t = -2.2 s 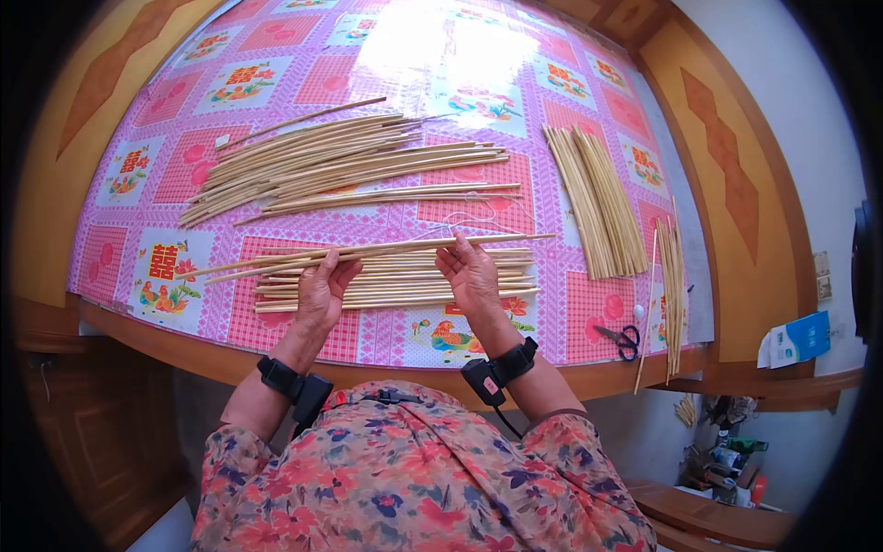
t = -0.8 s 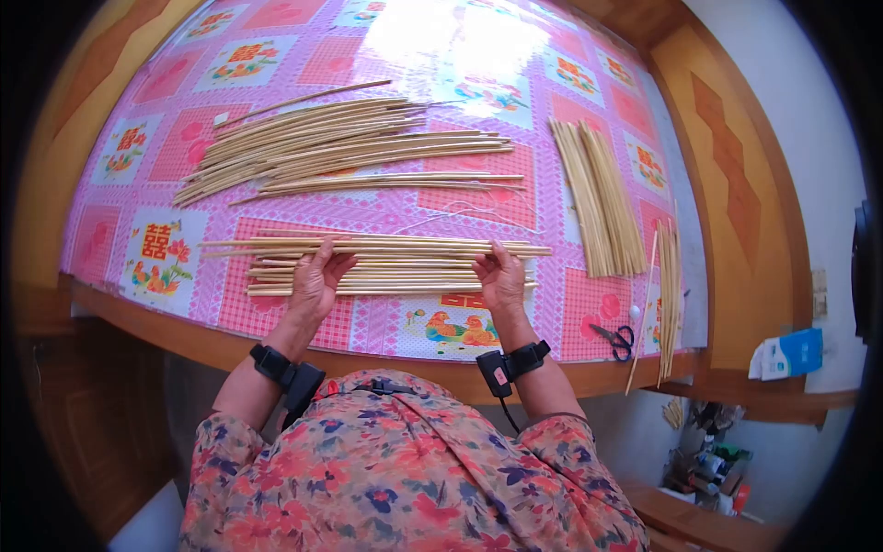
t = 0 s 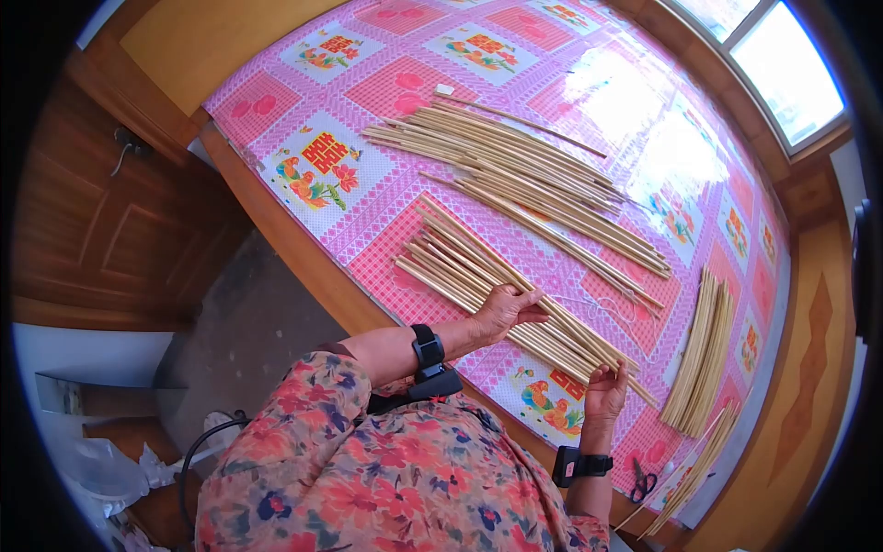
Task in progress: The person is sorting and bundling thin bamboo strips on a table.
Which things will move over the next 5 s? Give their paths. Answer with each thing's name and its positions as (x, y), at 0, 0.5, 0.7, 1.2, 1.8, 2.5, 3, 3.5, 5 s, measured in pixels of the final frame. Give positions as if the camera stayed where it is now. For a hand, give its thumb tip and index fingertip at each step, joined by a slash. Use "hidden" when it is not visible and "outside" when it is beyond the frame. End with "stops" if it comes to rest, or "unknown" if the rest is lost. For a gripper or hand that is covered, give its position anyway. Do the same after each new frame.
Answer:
pair of thin bamboo strips: (544, 302) (554, 305) (553, 303) (581, 312) (579, 303) (576, 301) (582, 316) (567, 296) (568, 302)
left hand: (540, 289)/(545, 293) (481, 228)/(495, 229) (485, 230)/(499, 234) (453, 203)/(468, 212) (489, 236)/(497, 237) (474, 229)/(481, 231) (529, 260)/(538, 264) (546, 264)/(557, 263) (496, 246)/(499, 247)
right hand: (626, 363)/(620, 359) (639, 375)/(635, 372) (640, 373)/(635, 370) (650, 354)/(643, 353) (642, 338)/(632, 334) (672, 369)/(664, 360) (596, 318)/(601, 309) (709, 278)/(713, 282) (646, 347)/(641, 334)

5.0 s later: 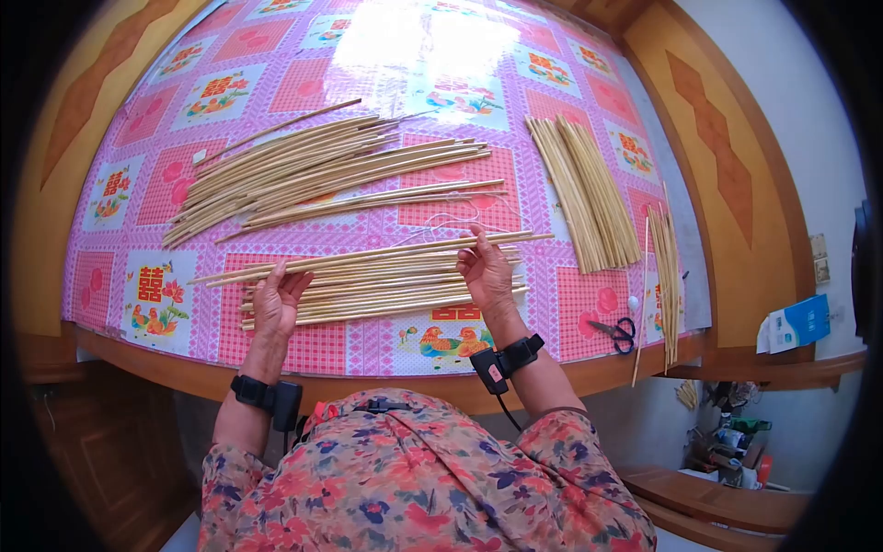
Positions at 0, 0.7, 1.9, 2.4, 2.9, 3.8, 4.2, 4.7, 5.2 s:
left hand: (280, 260)/(284, 258) (275, 259)/(284, 254) (297, 261)/(308, 260) (299, 265)/(307, 260) (298, 264)/(308, 263) (301, 246)/(311, 249) (338, 276)/(336, 258) (359, 286)/(356, 251) unknown
right hand: (485, 233)/(475, 224) (499, 242)/(490, 239) (512, 251)/(503, 246) (505, 252)/(496, 249) (506, 251)/(495, 251) (397, 255)/(390, 245) (389, 251)/(382, 242) stops

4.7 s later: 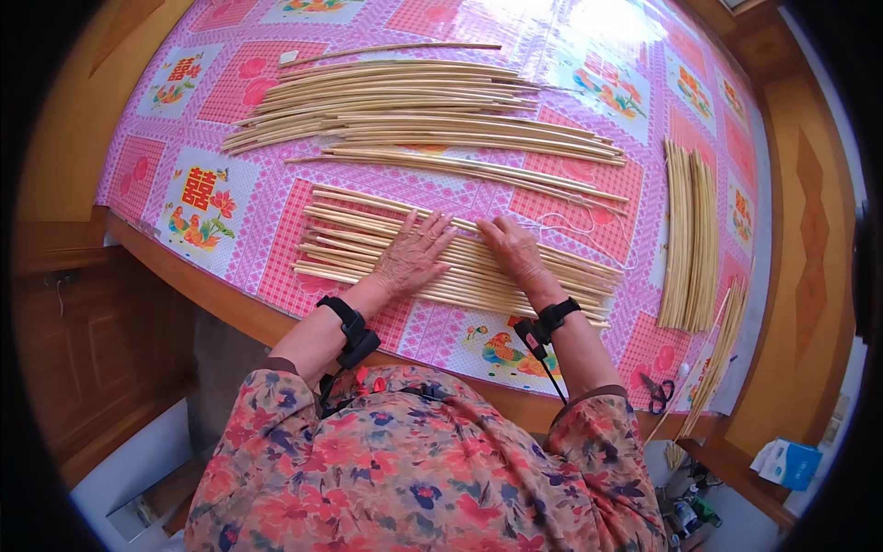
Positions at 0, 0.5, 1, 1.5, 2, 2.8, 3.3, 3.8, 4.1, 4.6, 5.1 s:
pair of thin bamboo strips: (466, 226) (478, 229) (463, 225) (463, 225) (463, 224) (507, 247) (499, 249) (460, 200) (460, 185) (463, 165) (469, 170)
thin white string: (560, 222) (560, 222) (560, 222) (560, 222) (560, 222) (560, 222) (560, 222) (560, 222) (560, 222) (567, 212) (596, 232)
small bunch of bamboo strips: (472, 168) (472, 168) (472, 168) (472, 168) (472, 168) (472, 168) (472, 168) (472, 168) (483, 161) (480, 148) hidden
right hand: (487, 234)/(482, 220) (489, 235)/(484, 221) (482, 235)/(478, 219) (487, 234)/(478, 219) (489, 232)/(480, 219) (515, 259)/(509, 243) (510, 264)/(503, 247) (572, 207)/(568, 197) (531, 169)/(527, 160) (578, 192)/(584, 186) (643, 239)/(648, 238)

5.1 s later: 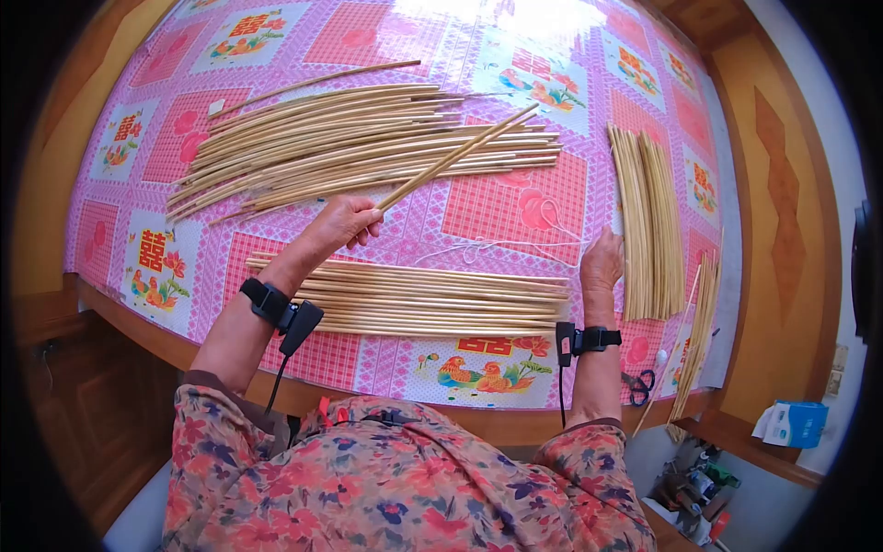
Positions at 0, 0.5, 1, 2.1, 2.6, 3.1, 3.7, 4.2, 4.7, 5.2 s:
pair of thin bamboo strips: (389, 201) (378, 230) (386, 245) (402, 275) (400, 276) (393, 284) (410, 246) (422, 200) (418, 209) (413, 229)
thin white string: (541, 237) (528, 242) (537, 240) (527, 255) (534, 248) (510, 248) (579, 291) (432, 265) (482, 239) (478, 284)
left hand: (379, 208)/(379, 225) (370, 238)/(370, 251) (377, 252)/(377, 268) (391, 282)/(390, 301) (393, 282)/(391, 300) (386, 288)/(385, 305) (398, 261)/(408, 270) (415, 206)/(435, 219) (414, 219)/(422, 232) (399, 240)/(410, 246)
right hand: (593, 236)/(599, 235) (598, 217)/(601, 210) (607, 220)/(616, 215) (533, 248)/(534, 247) (563, 260)/(561, 259) (522, 253)/(525, 252) (612, 211)/(617, 208) (460, 215)/(464, 208) (589, 186)/(586, 181) (578, 224)/(567, 221)

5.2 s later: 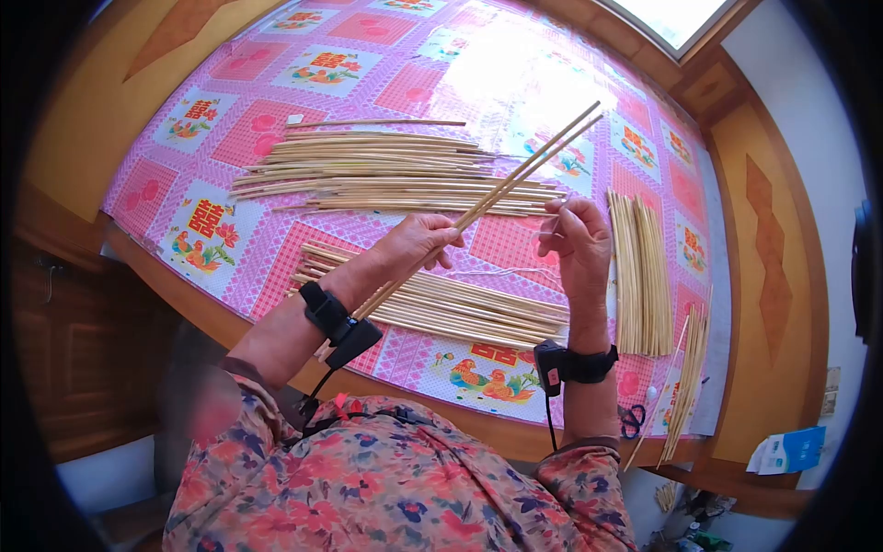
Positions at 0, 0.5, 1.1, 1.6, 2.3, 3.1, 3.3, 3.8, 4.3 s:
pair of thin bamboo strips: (465, 221) (437, 248) (428, 264) (426, 269) (431, 293) (437, 294) (444, 304) (454, 301) (450, 288)
thin white string: (517, 221) (457, 277) (431, 282) (427, 283) (431, 313) (439, 305) (447, 313) (456, 311) (446, 303)
left hand: (455, 225)/(460, 235) (429, 252)/(434, 266) (418, 269)/(423, 282) (418, 271)/(423, 285) (423, 300)/(424, 314) (432, 302)/(433, 310) (435, 313)/(433, 317) (445, 311)/(440, 318) (438, 294)/(433, 317)
right hand: (573, 205)/(567, 203) (459, 267)/(457, 268) (441, 292)/(434, 279) (442, 298)/(432, 283) (435, 314)/(436, 311) (449, 306)/(444, 304) (452, 316)/(448, 305) (462, 309)/(460, 295) (452, 309)/(446, 303)

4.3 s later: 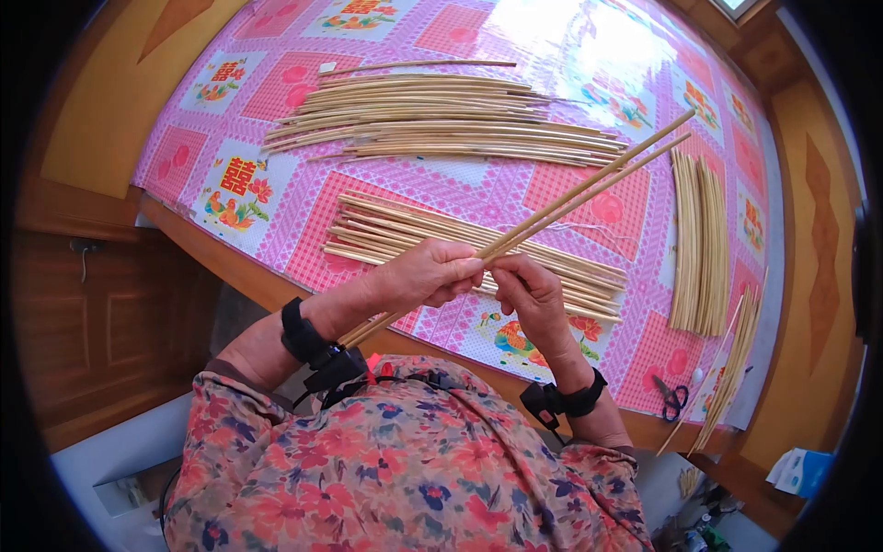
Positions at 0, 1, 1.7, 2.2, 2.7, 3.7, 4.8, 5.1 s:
pair of thin bamboo strips: (494, 250) (488, 260) (488, 267) (495, 253) (500, 215) (483, 196) (496, 200) (495, 202)
thin white string: (490, 266) (485, 275) (486, 278) (493, 247) (539, 219) (614, 162) (513, 188) (564, 169)
left hand: (480, 256)/(474, 282) (475, 263)/(470, 286) (481, 274)/(468, 290) (485, 267)/(475, 273) (493, 223)/(482, 225) (487, 198)/(473, 198) (499, 204)/(487, 201) (497, 204)/(487, 203)
right hand: (496, 273)/(489, 265) (491, 277)/(486, 274) (489, 279)/(482, 278) (496, 248)/(485, 253) (509, 221)/(513, 219) (765, 77)/(754, 71) (527, 168)/(530, 166) (624, 125)/(627, 116)

